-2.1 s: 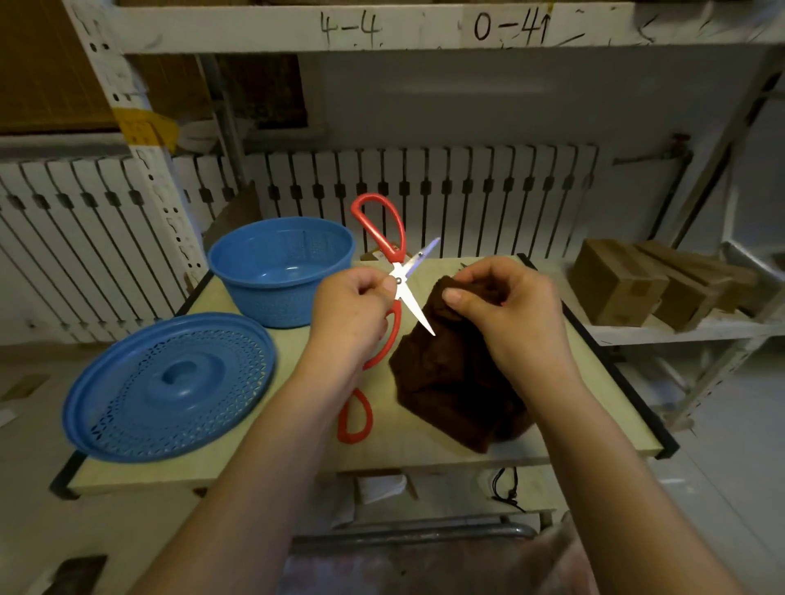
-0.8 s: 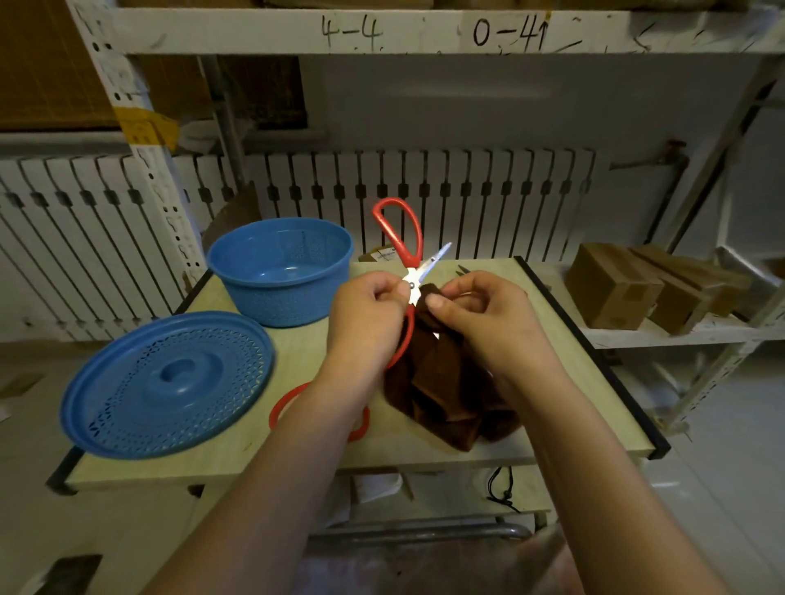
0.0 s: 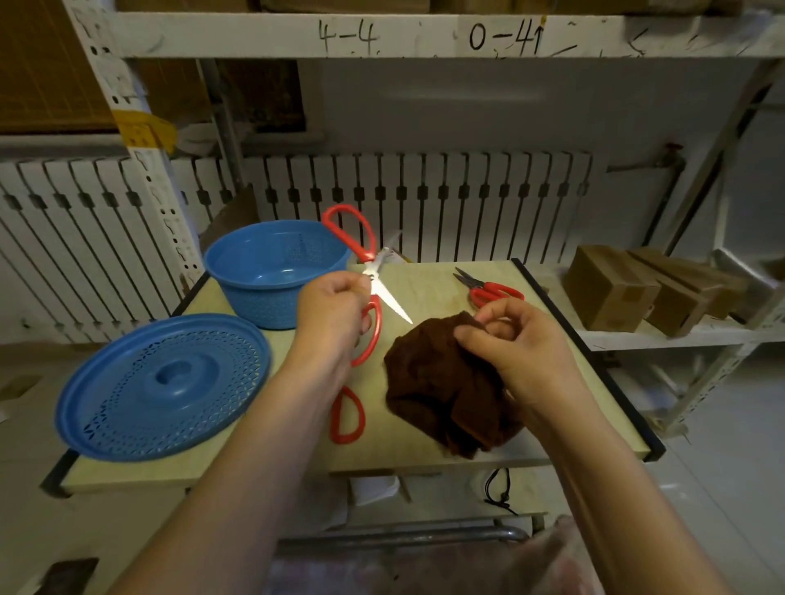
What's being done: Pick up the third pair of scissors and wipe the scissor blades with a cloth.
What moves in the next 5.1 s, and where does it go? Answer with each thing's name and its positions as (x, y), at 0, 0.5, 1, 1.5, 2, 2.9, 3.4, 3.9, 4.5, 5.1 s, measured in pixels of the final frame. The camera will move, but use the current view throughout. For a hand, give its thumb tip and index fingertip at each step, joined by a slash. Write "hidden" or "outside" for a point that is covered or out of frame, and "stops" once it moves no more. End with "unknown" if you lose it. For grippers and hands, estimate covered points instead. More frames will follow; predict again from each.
red-handled scissors: (369, 276) (410, 287) (381, 281) (401, 299) (413, 297) (410, 300) (406, 309) (406, 298) (423, 292) (430, 291)
dark brown cloth: (449, 383) (439, 384) (450, 370) (440, 379) (434, 381) (438, 378) (438, 384) (456, 357) (455, 362) (456, 369)
left hand: (364, 278)/(381, 281) (405, 286)/(420, 291) (374, 283)/(389, 286) (397, 301)/(412, 304) (404, 302)/(412, 317) (405, 307)/(416, 316) (405, 315)/(418, 320) (404, 298)/(415, 304) (421, 293)/(429, 298) (429, 289)/(435, 297)
right hand: (453, 330)/(464, 321) (410, 309)/(423, 300) (454, 303)/(466, 288) (419, 309)/(434, 301) (412, 306)/(430, 301) (414, 300)/(435, 286) (431, 308)/(442, 289) (461, 279)/(482, 267) (477, 308)/(462, 298) (450, 310)/(463, 281)

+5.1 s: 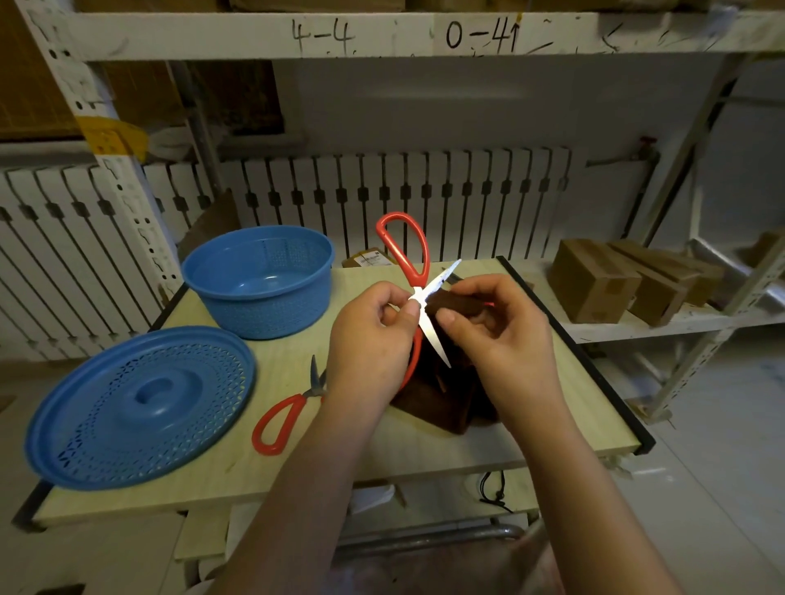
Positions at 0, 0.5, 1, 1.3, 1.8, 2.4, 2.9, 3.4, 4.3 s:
red-handled scissors: (417, 296) (407, 296) (416, 308) (414, 304) (409, 297) (400, 299) (383, 297) (398, 299) (391, 303)
dark brown cloth: (446, 374) (438, 375) (443, 378) (439, 382) (437, 370) (434, 371) (439, 351) (428, 370) (421, 374)
left hand: (416, 294)/(423, 301) (405, 297)/(414, 307) (416, 309)/(423, 319) (413, 303)/(420, 313) (406, 298)/(417, 305) (400, 300)/(410, 305) (385, 298)/(393, 307) (393, 304)/(400, 307) (391, 308)/(400, 318)
right hand: (438, 315)/(450, 285) (450, 321)/(452, 306) (444, 316)/(455, 293) (436, 313)/(435, 306) (427, 291)/(438, 286) (411, 296)/(422, 294) (456, 274)/(467, 274) (407, 289)/(429, 293) (393, 294)/(413, 299)

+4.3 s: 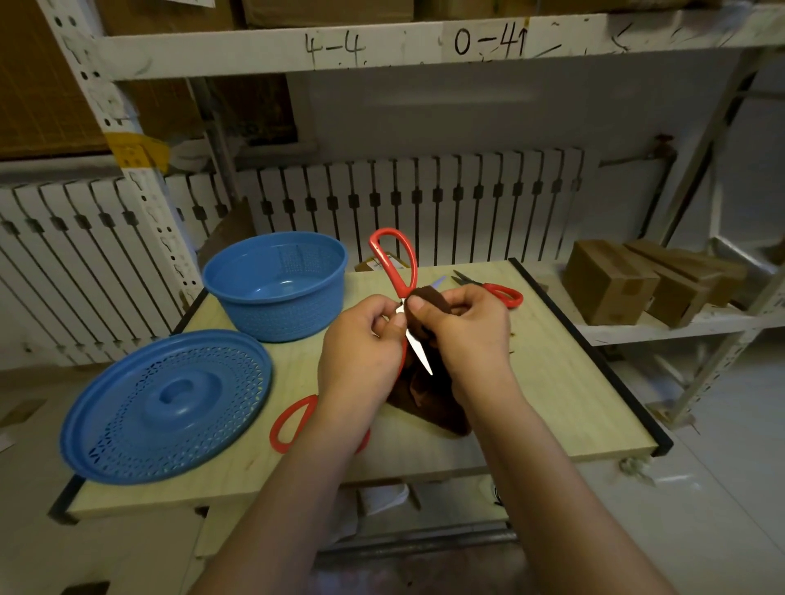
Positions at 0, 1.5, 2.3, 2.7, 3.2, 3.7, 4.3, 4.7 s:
red-handled scissors: (402, 304) (388, 309) (390, 303) (398, 309) (380, 284) (412, 307) (370, 302) (370, 305)
dark brown cloth: (433, 374) (446, 345) (437, 375) (439, 383) (439, 376) (443, 374) (425, 374) (430, 376)
left hand: (403, 309)/(412, 319) (388, 314)/(398, 321) (387, 309)/(401, 311) (391, 315)/(403, 312) (377, 289)/(388, 286) (411, 305)/(420, 314) (366, 306)/(378, 312) (393, 340)/(378, 300)
right hand: (405, 296)/(424, 301) (452, 265)/(463, 266) (395, 309)/(411, 310) (409, 331)/(422, 324) (452, 338)/(464, 334) (423, 290)/(434, 297) (433, 348)/(421, 334) (443, 352)/(413, 326)

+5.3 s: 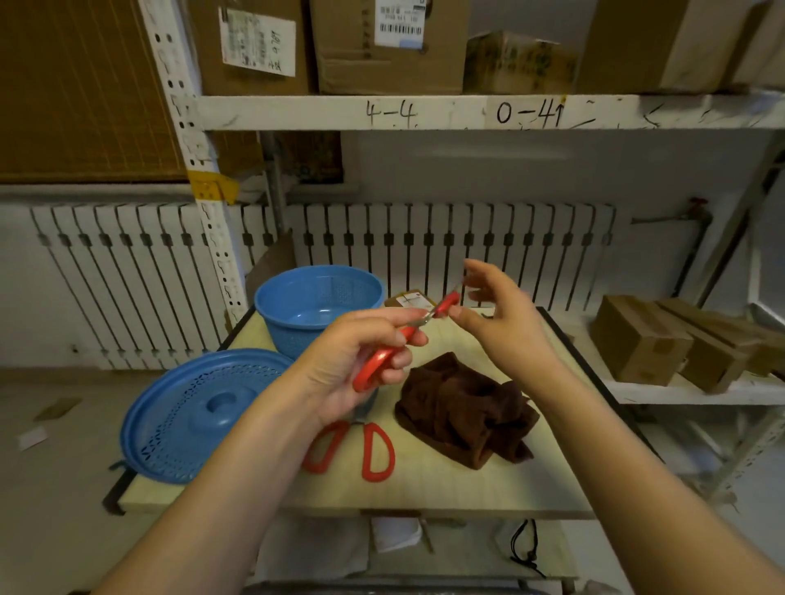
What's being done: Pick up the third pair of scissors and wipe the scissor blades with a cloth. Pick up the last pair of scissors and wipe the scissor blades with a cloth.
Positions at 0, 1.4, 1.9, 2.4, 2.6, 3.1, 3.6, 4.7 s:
red-handled scissors: (417, 326) (455, 304) (503, 316) (518, 325) (513, 339) stops
red-handled scissors: (355, 434) (355, 434) (355, 434) (355, 434) (355, 434) (355, 434) (355, 434) (353, 414)
left hand: (407, 346)/(430, 317) (449, 295)/(465, 289) (496, 298)/(516, 304) (487, 340)/(485, 330) (480, 348)/(480, 341) (475, 347)/(475, 344) (396, 351)/(398, 341) (328, 430)/(330, 396)
right hand: (448, 304)/(461, 255) (486, 296)/(486, 298) (496, 341)/(510, 310) (521, 333)/(532, 320) (512, 335)/(525, 331) (507, 330)/(525, 330) (419, 326)/(419, 318) (379, 413)/(380, 420)

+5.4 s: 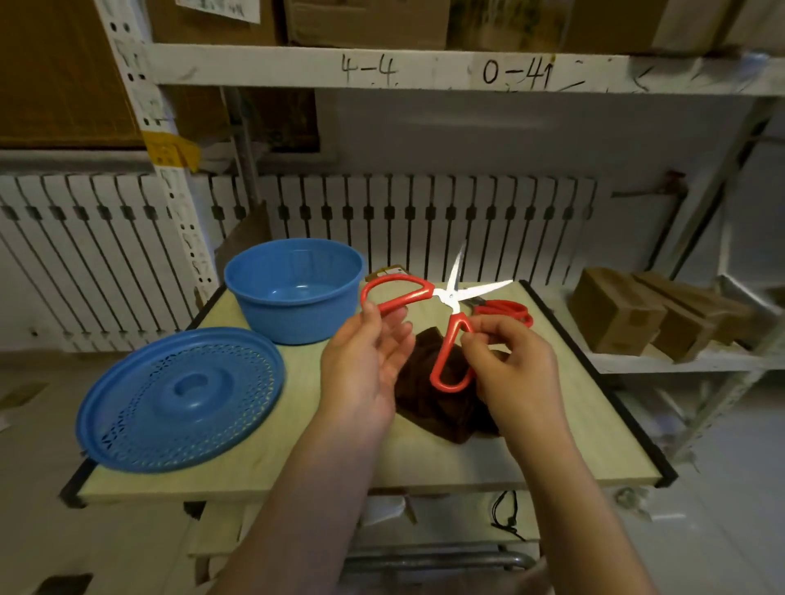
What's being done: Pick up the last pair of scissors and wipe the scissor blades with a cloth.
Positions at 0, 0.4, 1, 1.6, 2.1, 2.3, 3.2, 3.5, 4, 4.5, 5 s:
red-handled scissors: (444, 307) (436, 304) (359, 289) (382, 293) (394, 279) (401, 269) (403, 271) (399, 276) (397, 279) (400, 289) (399, 300)
dark brown cloth: (444, 390) (444, 390) (442, 384) (469, 357) (462, 362) (462, 365) (456, 347) (454, 349) (451, 349) (478, 361) (481, 376)
left hand: (374, 302)/(388, 304) (439, 308)/(442, 296) (376, 297)/(375, 282) (398, 305)/(394, 287) (409, 289)/(413, 270) (413, 285)/(418, 263) (413, 288)/(420, 269) (407, 293)/(414, 276) (406, 296)/(410, 275) (401, 298)/(413, 289) (398, 305)/(409, 306)
right hand: (467, 330)/(459, 323) (458, 331)/(451, 321) (453, 342)/(450, 328) (497, 285)/(510, 290) (492, 308)/(488, 278) (483, 306)/(487, 295) (476, 293)/(481, 271) (475, 296)/(457, 273) (454, 300)/(460, 291) (458, 293)/(459, 275) (457, 309)/(440, 288)

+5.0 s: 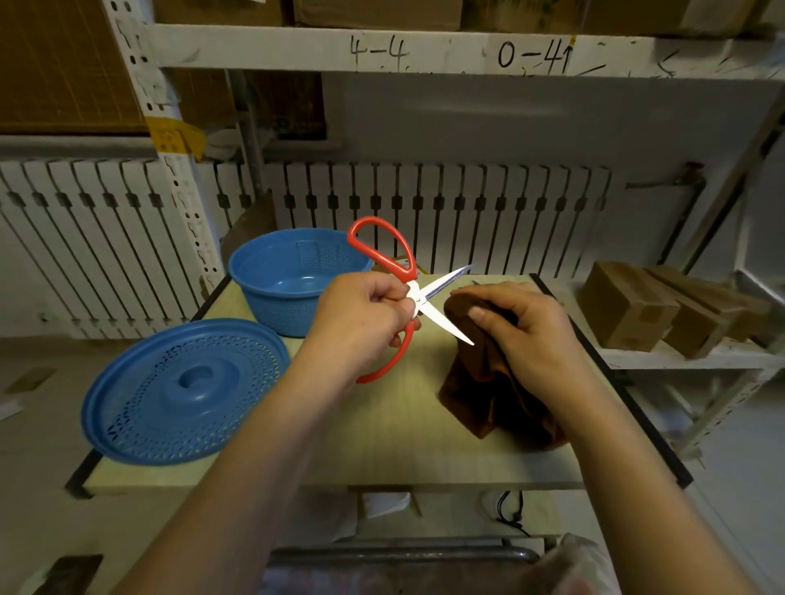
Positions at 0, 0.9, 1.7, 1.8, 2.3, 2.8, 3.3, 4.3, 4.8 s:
red-handled scissors: (408, 296) (422, 319) (404, 312) (408, 319) (411, 328) (401, 333) (402, 330) (400, 322) (395, 326)
dark brown cloth: (491, 374) (475, 405) (480, 392) (486, 397) (498, 415) (487, 414) (483, 415) (504, 415) (506, 416)
left hand: (408, 301)/(419, 302) (415, 321)/(420, 339) (408, 314)/(409, 304) (411, 320)/(414, 312) (417, 333)/(423, 324) (407, 334)/(413, 334) (406, 329)/(412, 327) (404, 330)/(411, 331) (400, 331)/(406, 331)
right hand: (469, 306)/(451, 284) (441, 344)/(435, 333) (461, 330)/(469, 317) (446, 331)/(454, 311) (442, 326)/(442, 319) (447, 326)/(444, 318) (439, 322)/(438, 315) (426, 334)/(418, 324) (438, 336)/(433, 325)

